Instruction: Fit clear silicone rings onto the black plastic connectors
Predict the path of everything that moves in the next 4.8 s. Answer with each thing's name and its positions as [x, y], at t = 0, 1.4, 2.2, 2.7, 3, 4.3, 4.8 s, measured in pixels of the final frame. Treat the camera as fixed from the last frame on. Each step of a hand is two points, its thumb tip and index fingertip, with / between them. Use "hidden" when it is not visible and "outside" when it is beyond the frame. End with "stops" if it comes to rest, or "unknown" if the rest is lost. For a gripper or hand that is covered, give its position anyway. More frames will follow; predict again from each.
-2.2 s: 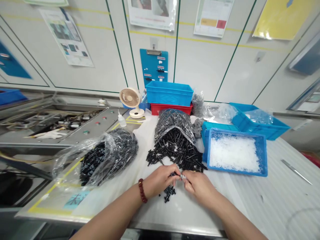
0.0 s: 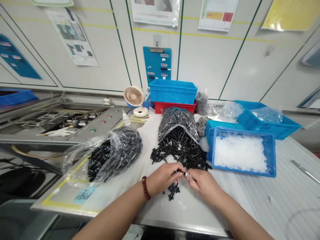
silver metal ring applicator tool: [187, 175] [190, 169] [187, 174] stops
bunch of black plastic connectors: hidden [164, 156] [175, 169] [176, 174] [177, 174] [175, 171] [175, 172]
left hand: [181, 173]/[184, 175] [162, 157]/[166, 155] [178, 172]/[181, 172] [181, 176]/[185, 175] stops
right hand: [187, 177]/[189, 184] [192, 171]/[187, 171] [191, 178]/[187, 180] [190, 179]/[186, 181] [187, 177]/[188, 182] stops

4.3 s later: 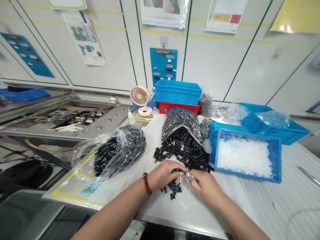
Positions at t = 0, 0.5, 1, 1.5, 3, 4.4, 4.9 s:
silver metal ring applicator tool: [190, 175] [189, 175] [190, 176] [194, 175] [191, 168] stops
bunch of black plastic connectors: hidden hidden hidden hidden [164, 156] [176, 164] [174, 160]
left hand: [186, 174]/[187, 173] [186, 175]/[187, 174] [185, 174]/[188, 174] [182, 173]/[188, 172] [163, 159]/[162, 159] [183, 167]/[185, 167] [180, 162]/[183, 156]
right hand: [190, 177]/[189, 183] [191, 178]/[192, 184] [189, 176]/[192, 183] [188, 174]/[194, 181] [193, 169]/[189, 166] [192, 173]/[191, 180] [192, 172]/[191, 178]

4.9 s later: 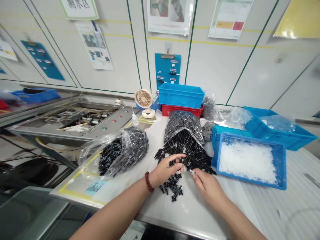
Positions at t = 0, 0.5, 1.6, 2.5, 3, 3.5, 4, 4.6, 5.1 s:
silver metal ring applicator tool: [192, 173] [192, 172] [188, 179] [189, 176] [189, 178] [190, 177] [193, 181] [197, 177] [196, 171]
bunch of black plastic connectors: [175, 162] [177, 167] [180, 176] [178, 172] [179, 174] [179, 173] [179, 176] [180, 172] [158, 146]
left hand: [182, 164]/[185, 158] [183, 169]/[187, 167] [185, 180]/[183, 177] [185, 175]/[186, 174] [186, 176]/[186, 175] [186, 177]/[186, 176] [186, 179]/[187, 178] [184, 175]/[188, 172] [165, 145]/[163, 143]
right hand: [194, 174]/[193, 180] [194, 174]/[192, 179] [190, 180]/[189, 185] [193, 181]/[186, 180] [192, 181]/[191, 186] [191, 179]/[192, 187] [189, 179]/[194, 189] [194, 177]/[198, 184] [196, 173]/[194, 175]

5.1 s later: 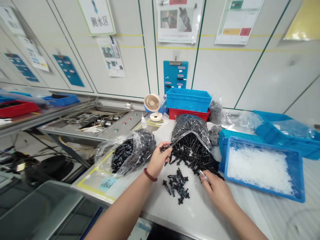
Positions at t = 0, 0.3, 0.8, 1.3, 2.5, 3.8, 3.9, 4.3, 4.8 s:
silver metal ring applicator tool: [202, 175] [200, 175] [201, 173] [198, 174] [197, 178] [201, 181] [203, 180] [205, 179] [208, 178]
bunch of black plastic connectors: [166, 147] [168, 153] hidden hidden hidden hidden hidden hidden hidden
bunch of black plastic connectors: hidden hidden [169, 157] [179, 162] [183, 172] [186, 175] [185, 172] [188, 174] [187, 173]
left hand: [172, 147]/[170, 145] [171, 154]/[167, 157] [169, 158]/[168, 158] [187, 166]/[186, 165] [191, 174]/[193, 173] [192, 177]/[196, 175] [192, 175]/[194, 172] [194, 176]/[197, 175] [194, 175]/[197, 173]
right hand: [203, 176]/[200, 179] [202, 177]/[198, 177] [204, 179]/[198, 171] [202, 178]/[198, 180] [200, 181]/[199, 186] [198, 180]/[201, 187] [202, 180]/[203, 185] [200, 179]/[197, 178] [201, 179]/[200, 180]

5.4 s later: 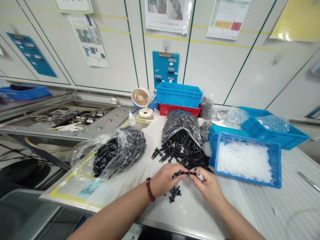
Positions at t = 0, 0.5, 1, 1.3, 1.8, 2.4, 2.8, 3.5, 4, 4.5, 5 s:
silver metal ring applicator tool: [199, 175] [199, 175] [198, 178] [198, 178] [200, 178] [200, 179] [208, 179] [194, 187] [194, 187] [196, 187] [199, 192]
single black plastic connector: [192, 173] [191, 173] [191, 177] [191, 184] [191, 182] [192, 178] [196, 172] hidden hidden hidden hidden
left hand: [186, 176]/[188, 173] [187, 174]/[188, 173] [187, 177]/[188, 178] [189, 178]/[190, 181] [187, 175]/[185, 174] [190, 181]/[186, 180] [187, 171]/[184, 171] [189, 174]/[183, 173] [190, 174]/[183, 173] [189, 174]/[182, 174] [190, 179]/[184, 177]
right hand: [192, 175]/[191, 177] [191, 174]/[190, 177] [189, 178]/[189, 181] [189, 178]/[196, 187] [191, 177]/[192, 183] [191, 180]/[187, 178] [195, 175]/[195, 170] [192, 181]/[186, 171] [193, 180]/[187, 177] [194, 181]/[186, 171] [196, 183]/[190, 177]

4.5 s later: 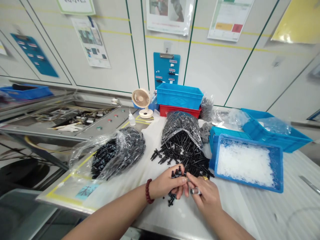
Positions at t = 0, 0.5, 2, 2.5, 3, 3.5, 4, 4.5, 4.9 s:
silver metal ring applicator tool: [195, 191] [198, 197] [199, 192] [198, 190] [199, 191] [195, 192] [204, 176] [199, 177] [200, 176]
left hand: [188, 177]/[182, 177] [189, 182]/[183, 181] [191, 181]/[185, 181] [191, 182]/[184, 181] [191, 184]/[184, 181] [192, 185]/[184, 184] [186, 174]/[186, 173] [182, 172]/[186, 170] [182, 174]/[187, 171]
right hand: [193, 185]/[185, 174] [195, 187]/[189, 180] [196, 183]/[192, 187] [195, 183]/[192, 188] [195, 183]/[191, 182] [191, 184]/[193, 188] [199, 176]/[198, 169] [192, 176]/[192, 176] [193, 174]/[196, 181]

